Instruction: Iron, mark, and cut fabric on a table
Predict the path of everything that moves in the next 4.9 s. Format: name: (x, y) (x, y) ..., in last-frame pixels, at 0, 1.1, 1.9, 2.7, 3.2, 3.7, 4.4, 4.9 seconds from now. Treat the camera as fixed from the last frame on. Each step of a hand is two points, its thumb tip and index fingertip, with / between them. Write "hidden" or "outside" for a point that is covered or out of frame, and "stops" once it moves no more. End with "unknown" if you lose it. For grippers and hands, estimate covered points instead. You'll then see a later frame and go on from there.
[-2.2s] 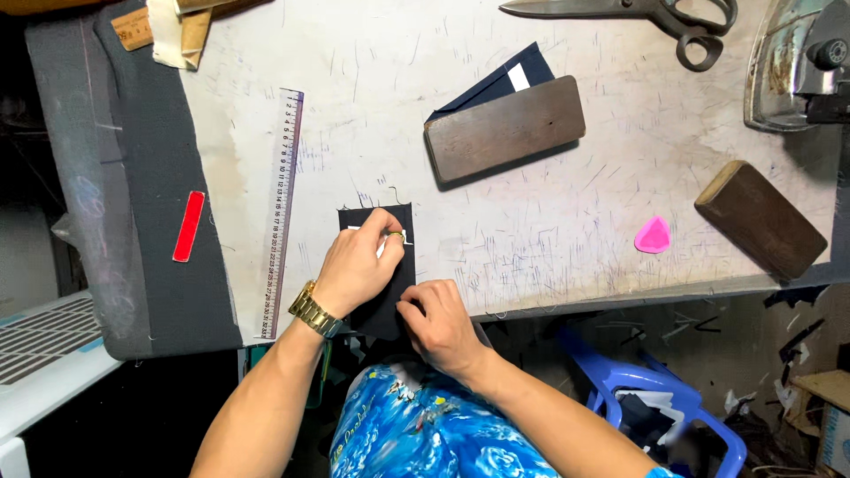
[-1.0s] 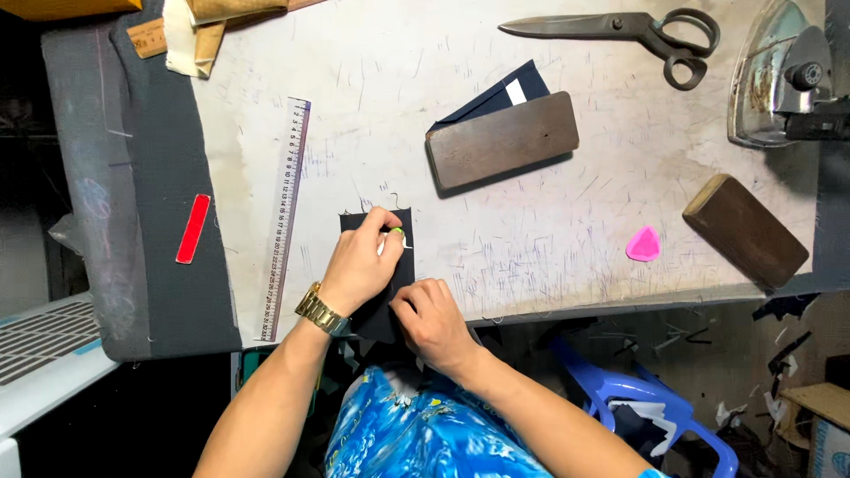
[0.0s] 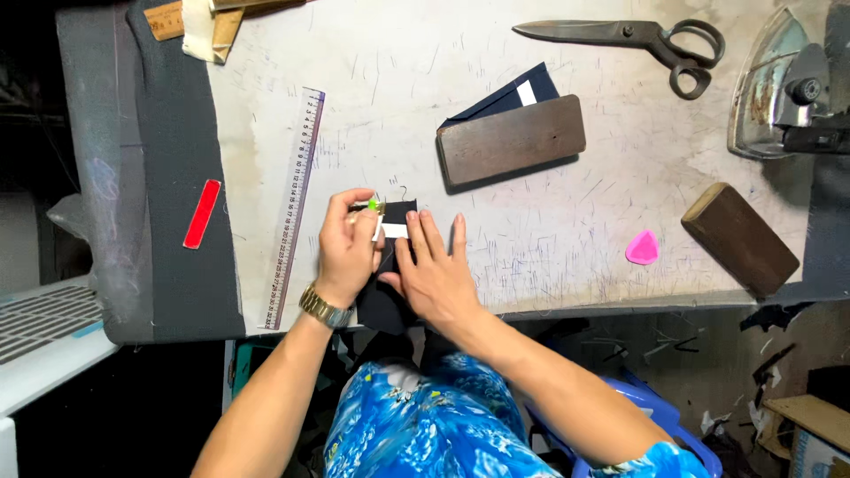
dark fabric piece with white strip: (385, 266) (369, 246) stops
green-topped lighter: (375, 212) (311, 290) (414, 260) (401, 259) (415, 268) (397, 259) (414, 276) (417, 278)
left hand: (368, 212)/(371, 196) (312, 297)/(307, 280) (414, 262)/(412, 255) (402, 261)/(405, 243) (417, 272)/(415, 267) (396, 262)/(397, 249) (418, 278)/(415, 273) (418, 281)/(419, 272)
right hand: (379, 270)/(400, 238) (420, 277)/(441, 251) (432, 264)/(435, 258) (435, 275)/(432, 274) (441, 274)/(439, 277) (433, 277)/(431, 278) (431, 314)/(431, 312) (440, 304)/(441, 306)

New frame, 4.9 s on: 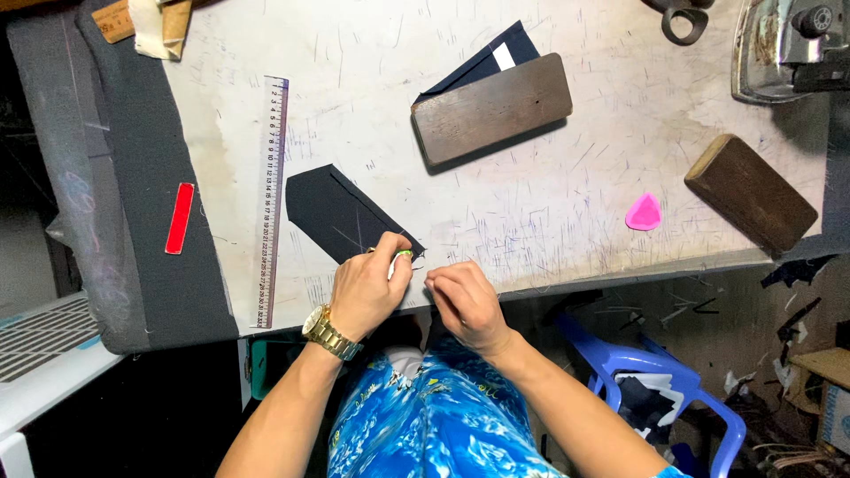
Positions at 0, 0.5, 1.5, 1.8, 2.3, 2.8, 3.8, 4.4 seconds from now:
dark fabric piece with white strip: (348, 223) (349, 226) (378, 252) (394, 243) (377, 226) (370, 240) stops
green-topped lighter: (402, 256) (362, 249) (219, 244) stops
left hand: (404, 259)/(406, 250) (360, 254)/(361, 234) (319, 244)/(324, 226) (396, 224)/(390, 194) (357, 223)/(365, 204) (392, 274)/(386, 264) (388, 278)/(388, 283) (376, 265)/(390, 264)
right hand: (427, 282)/(428, 283) (425, 264)/(423, 244) (421, 284)/(423, 274) (446, 282)/(447, 273) (466, 253)/(454, 245) (426, 249)/(430, 244) (422, 253)/(427, 243) (422, 256)/(428, 245)

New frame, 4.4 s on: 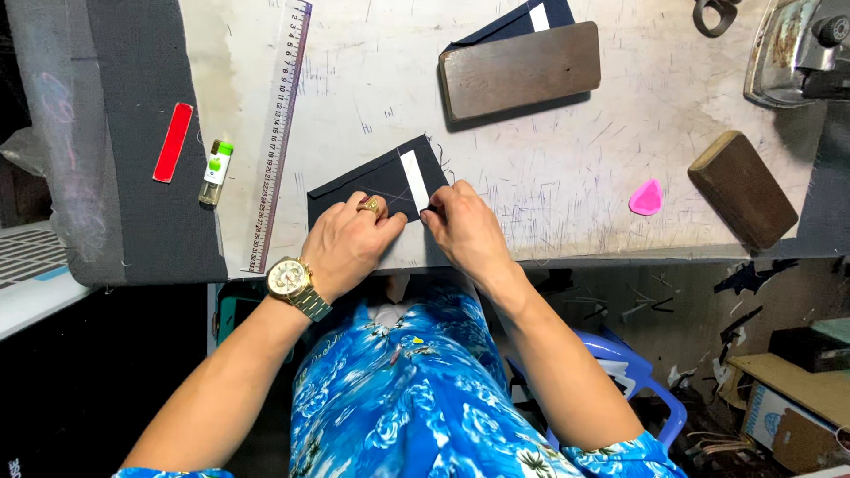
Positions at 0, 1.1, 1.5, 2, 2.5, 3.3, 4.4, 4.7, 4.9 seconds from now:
steam iron: (802, 48) (802, 48) (802, 48) (802, 48) (826, 38) (738, 214) (472, 239) (451, 232) (442, 230)
left hand: (384, 217)/(397, 218) (389, 213)/(405, 212) (381, 215)/(402, 209) (387, 215)/(404, 212) (390, 217)/(406, 210) (392, 212)/(396, 214) (387, 206)/(386, 206) (355, 199)/(368, 186) (306, 194)/(319, 178)
right hand: (428, 215)/(434, 206) (428, 218)/(435, 208) (429, 216)/(434, 208) (428, 219)/(432, 205) (838, 92)/outside (798, 152)/(792, 182) (462, 271)/(487, 245) (431, 262)/(467, 243) (418, 260)/(456, 240)

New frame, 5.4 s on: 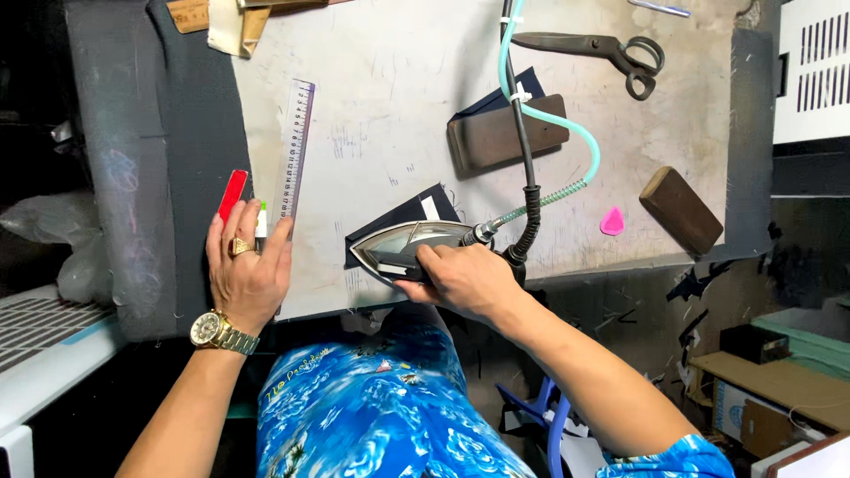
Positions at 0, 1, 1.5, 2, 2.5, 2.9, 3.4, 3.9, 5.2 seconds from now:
steam iron: (417, 256) (409, 267) (409, 267) (409, 267) (404, 267) (402, 257) (409, 261) (493, 246) (698, 153)
dark wooden block: (681, 210) (681, 210) (666, 197) (617, 254) (316, 358) (246, 357) (284, 332) (379, 267) (439, 247)
smooth brown wooden block: (507, 133) (507, 133) (507, 133) (507, 133) (507, 133) (507, 133) (507, 133) (507, 133) (401, 61)
left hand: (286, 238)/(287, 220) (276, 293)/(276, 275) unknown
right hand: (401, 290)/(427, 263) (488, 263)/(486, 241) (664, 221)/(687, 190) (624, 296)/(648, 255) (419, 310)/(416, 265) (384, 301)/(402, 264) (400, 305)/(414, 263) (488, 262)/(501, 233) (701, 190)/(729, 163)

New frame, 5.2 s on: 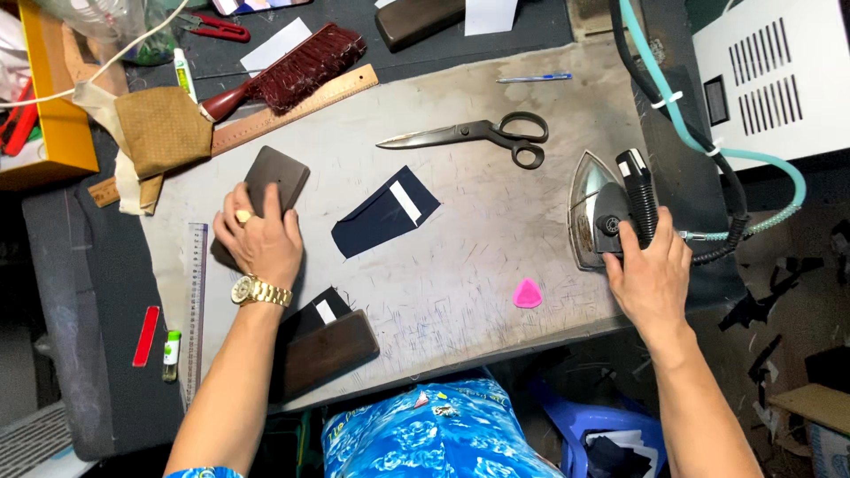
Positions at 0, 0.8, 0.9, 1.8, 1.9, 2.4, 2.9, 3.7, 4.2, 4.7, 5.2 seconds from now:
navy fabric piece with white strip: (385, 214) (385, 214) (422, 261) (413, 260) (412, 261) (413, 257) (411, 256) (410, 256) (410, 256) (411, 255) (421, 264)
large tailor's scissors: (467, 131) (463, 139) (463, 134) (498, 378) (494, 375) (472, 365) (468, 358) (465, 349) (462, 330) (463, 315) (538, 347)
left hand: (303, 214)/(283, 190) (430, 296)/(396, 275) (424, 305)/(415, 282) (411, 304)/(417, 295) (410, 302)/(415, 294) (430, 284)/(432, 305) (432, 290)/(433, 306) (432, 291)/(434, 307) (433, 291)/(434, 307) (434, 293)/(435, 307) (405, 244)/(391, 211)
right hand: (609, 256)/(626, 228) (505, 160)/(497, 149) (505, 160)/(497, 152) (513, 424)/(503, 430) (508, 422)/(497, 430) (478, 410)/(462, 407) (469, 406)/(459, 389) (464, 394)/(460, 396) (461, 376)/(459, 381) (468, 362)/(464, 367) (547, 400)/(535, 389)

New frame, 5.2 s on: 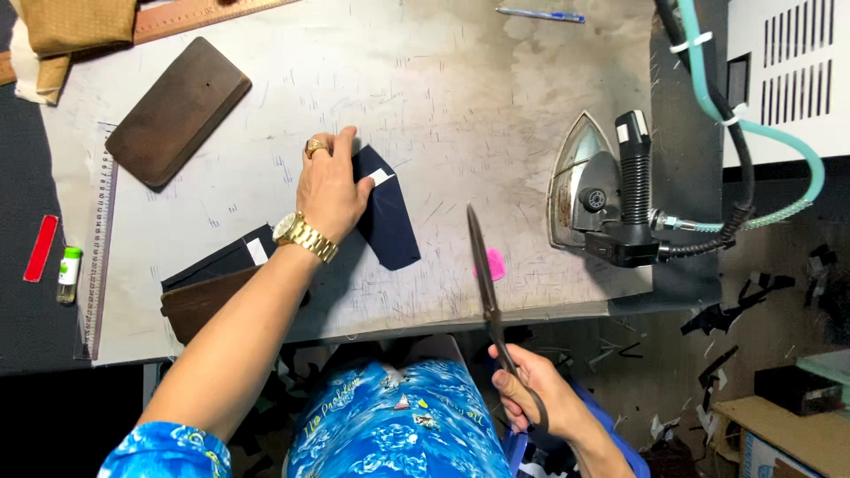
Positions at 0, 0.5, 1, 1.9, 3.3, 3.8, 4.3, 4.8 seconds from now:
navy fabric piece with white strip: (381, 207) (410, 211) (394, 230) (399, 229) (384, 231) (388, 226) (413, 230) (312, 220)
large tailor's scissors: (491, 315) (525, 328) (490, 325) (467, 290) (440, 93) (430, 106) (422, 96) (383, 48)
left hand: (364, 180)/(352, 137) (382, 211)/(381, 209) (380, 278)/(375, 259) (392, 252)/(389, 231) (409, 257)/(385, 236) (393, 249)/(380, 228) (397, 214)/(385, 195) (291, 207)/(304, 209)
right hand: (492, 373)/(484, 360) (526, 383)/(511, 368) (510, 371)/(496, 368) (483, 332)/(479, 333) (482, 147)/(479, 119) (412, 256)/(412, 239) (407, 116)/(415, 100) (382, 73)/(381, 55)

